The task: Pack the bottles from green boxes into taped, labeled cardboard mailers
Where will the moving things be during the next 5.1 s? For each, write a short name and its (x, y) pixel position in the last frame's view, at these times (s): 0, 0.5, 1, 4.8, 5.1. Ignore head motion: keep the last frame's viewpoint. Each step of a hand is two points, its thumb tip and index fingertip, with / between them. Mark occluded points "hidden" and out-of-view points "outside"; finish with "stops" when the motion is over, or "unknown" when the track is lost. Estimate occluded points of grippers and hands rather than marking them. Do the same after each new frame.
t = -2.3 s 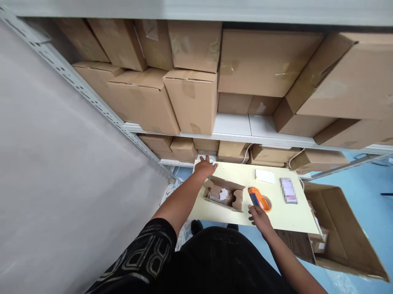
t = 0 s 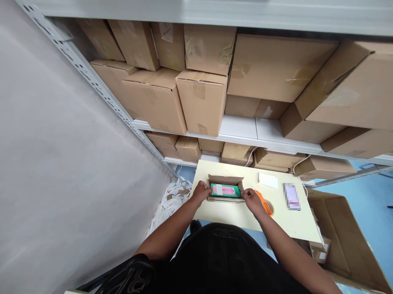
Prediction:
small cardboard mailer box: (225, 189) (225, 190) (229, 193) outside outside
green and pink bottle box: (225, 191) (225, 192) (229, 195) outside outside
left hand: (211, 190)/(206, 186) (212, 195)/(210, 191) (216, 201)/(211, 197) unknown
right hand: (242, 192)/(243, 194) (242, 196)/(243, 198) (244, 196)/(247, 199) outside outside

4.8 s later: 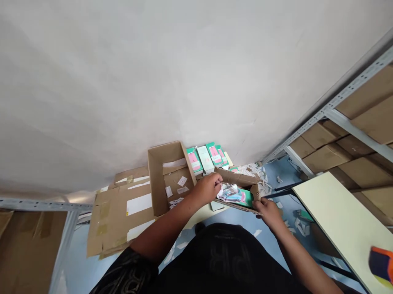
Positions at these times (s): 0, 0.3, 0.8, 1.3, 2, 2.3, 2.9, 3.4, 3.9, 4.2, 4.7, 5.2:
small cardboard mailer box: (237, 192) (274, 194) (340, 203) (358, 206) (367, 204) (371, 207) (366, 206) (373, 204) (377, 203) (369, 204) (353, 207) (366, 207)
green and pink bottle box: (238, 196) (272, 198) (337, 204) (353, 205) (368, 204) hidden hidden hidden hidden hidden hidden hidden
wad of scrap paper filler: (230, 193) (270, 197) (337, 203) (355, 205) hidden hidden hidden hidden hidden hidden hidden hidden
orange and blue tape dispenser: (382, 264) (382, 264) (382, 264) (382, 264) (382, 264) (382, 264) outside (372, 206) (376, 203) (376, 205) (366, 202) (369, 201)
left hand: (222, 185)/(223, 184) (261, 185)/(263, 185) (321, 192)/(317, 189) (338, 189)/(336, 190) (368, 188)/(362, 190) (361, 196)/(359, 195) (362, 198)/(357, 200) (373, 193)/(365, 195) (379, 189)/(368, 193) (360, 187)/(354, 189) (332, 184)/(330, 188) (347, 196)/(356, 190)
right hand: (256, 202)/(257, 208) (287, 206)/(286, 212) (360, 221)/(355, 229) (381, 226)/(369, 227) (378, 222)/(377, 232) (389, 236)/(379, 239) outside outside/(390, 219) outside (392, 205)/(391, 219) (378, 201)/(375, 213) (378, 200)/(373, 211)

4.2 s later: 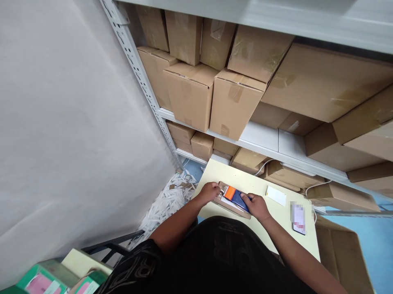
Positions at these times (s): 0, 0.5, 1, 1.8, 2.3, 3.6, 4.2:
orange and blue tape dispenser: (236, 198) (232, 197) (232, 195) (266, 209) (264, 220) (268, 214) (271, 213)
left hand: (221, 187)/(220, 191) (212, 188)/(213, 193) (221, 200)/(224, 187) (221, 198)/(223, 186) (222, 198)/(224, 186) (219, 192)/(218, 191) (225, 200)/(224, 196)
right hand: (241, 194)/(247, 205) (235, 193)/(241, 202) (235, 191)/(240, 199) (268, 204)/(273, 216) (261, 208)/(266, 221) (248, 204)/(246, 203) (266, 220)/(266, 220)

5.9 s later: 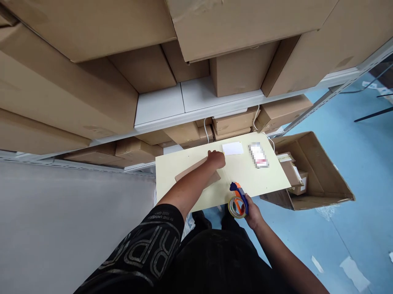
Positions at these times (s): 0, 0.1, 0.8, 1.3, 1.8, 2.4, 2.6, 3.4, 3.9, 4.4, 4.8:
small cardboard mailer box: (198, 174) (198, 174) (197, 180) (189, 183) (191, 178) (193, 178) (196, 180) (198, 176) (193, 181) stops
orange and blue tape dispenser: hidden (236, 202) (222, 199) (211, 182) (218, 202) (224, 205) (223, 205) (217, 207) (227, 192) (237, 207) (237, 195)
left hand: (222, 166)/(221, 164) (219, 168)/(219, 165) (195, 173)/(194, 169) (197, 205)/(189, 181) (203, 200)/(192, 181) (196, 193)/(189, 173) (200, 200)/(191, 179) (207, 199)/(198, 179) (200, 197)/(198, 178) unknown

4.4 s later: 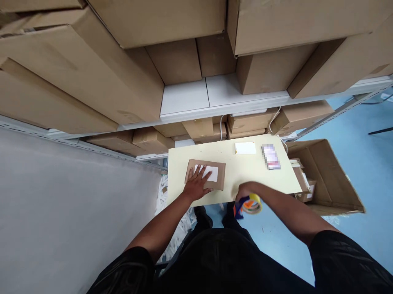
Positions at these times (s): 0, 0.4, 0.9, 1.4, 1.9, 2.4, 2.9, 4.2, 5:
orange and blue tape dispenser: (247, 205) (248, 193) (245, 166) (246, 170) (246, 170) (246, 168) stops
right hand: (231, 177)/(234, 183) (251, 187)/(254, 196) (243, 175)/(245, 169) (221, 191)/(222, 183) (215, 181)/(219, 171) (244, 176)/(246, 169) (235, 173)/(236, 170) (260, 174)/(257, 175) (253, 156)/(250, 155)

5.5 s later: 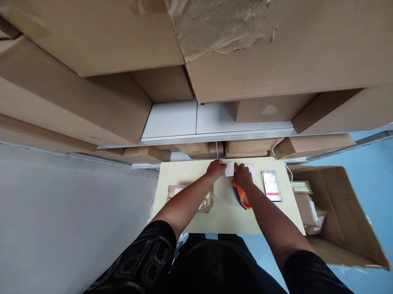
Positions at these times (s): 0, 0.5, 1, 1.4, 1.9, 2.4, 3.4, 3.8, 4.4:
white adhesive label: (232, 169) (207, 169) (194, 182) (191, 188) (185, 201) (187, 202) (188, 203) (186, 205) (182, 223)
left hand: (225, 165)/(225, 168) (201, 166)/(201, 172) (177, 191)/(183, 196) (143, 213)/(149, 211) (128, 229)/(138, 228) (136, 227)/(142, 227) (141, 231)/(145, 231) (142, 241)/(147, 239) (138, 232)/(141, 232)
right hand: (235, 172)/(235, 163) (238, 172)/(239, 163) (191, 196)/(188, 192) (171, 210)/(179, 210) (166, 223)/(176, 224) (167, 222)/(177, 224) (173, 217)/(181, 219) (174, 217)/(179, 218) (163, 229)/(168, 225)

